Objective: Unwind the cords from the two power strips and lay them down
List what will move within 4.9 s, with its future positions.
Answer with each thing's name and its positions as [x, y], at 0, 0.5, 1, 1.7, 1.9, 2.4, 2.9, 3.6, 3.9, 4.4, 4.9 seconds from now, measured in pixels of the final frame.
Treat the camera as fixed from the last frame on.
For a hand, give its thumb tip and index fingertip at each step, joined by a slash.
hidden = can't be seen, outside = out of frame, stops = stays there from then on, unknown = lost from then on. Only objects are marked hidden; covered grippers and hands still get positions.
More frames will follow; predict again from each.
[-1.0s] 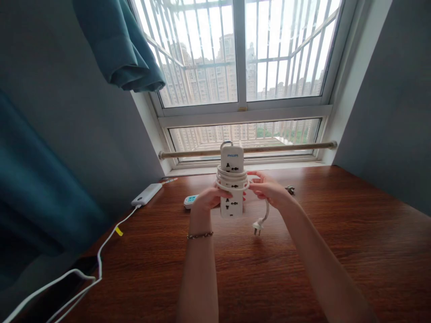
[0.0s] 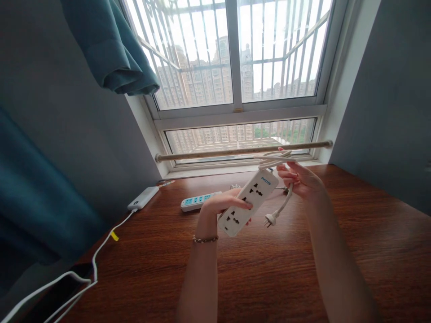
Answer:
white Philips power strip with cord: [248, 203] [246, 211] [253, 221] [232, 227] [212, 216] [237, 227] [234, 233] [235, 236] [239, 226] [246, 223] [247, 227]
left hand: [251, 209]/[257, 202] [237, 216]/[252, 212] [255, 192]/[250, 172] [204, 164]/[205, 167] [186, 165]/[189, 168] [211, 165]/[212, 169] [225, 168]/[224, 173] [231, 172]/[231, 174] [235, 172]/[237, 168] [251, 178]/[249, 168] [255, 183]/[258, 172]
right hand: [285, 162]/[284, 160] [270, 164]/[277, 160] [256, 171]/[261, 166] [260, 187]/[255, 173] [269, 197]/[264, 187] [281, 157]/[282, 151] [317, 150]/[311, 161] [248, 190]/[259, 196] [253, 184]/[264, 187] [257, 176]/[261, 162] [258, 168]/[250, 173]

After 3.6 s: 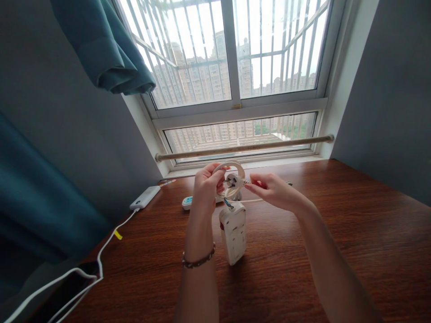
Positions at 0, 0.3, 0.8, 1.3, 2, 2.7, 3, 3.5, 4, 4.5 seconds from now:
white Philips power strip with cord: [234, 233] [239, 223] [245, 219] [246, 224] [250, 224] [261, 219] [268, 220] [293, 222] [231, 203] [199, 227]
left hand: [229, 169]/[228, 171] [232, 169]/[234, 165] [249, 174]/[247, 165] [253, 180]/[255, 169] [258, 189]/[261, 177] unknown
right hand: [246, 187]/[258, 193] [252, 180]/[263, 184] [255, 172]/[259, 158] [256, 164]/[247, 169] [268, 160]/[266, 159] [328, 152]/[334, 151] [342, 152]/[350, 150] [386, 153]/[398, 153] [310, 161]/[313, 159] [300, 197]/[302, 197]

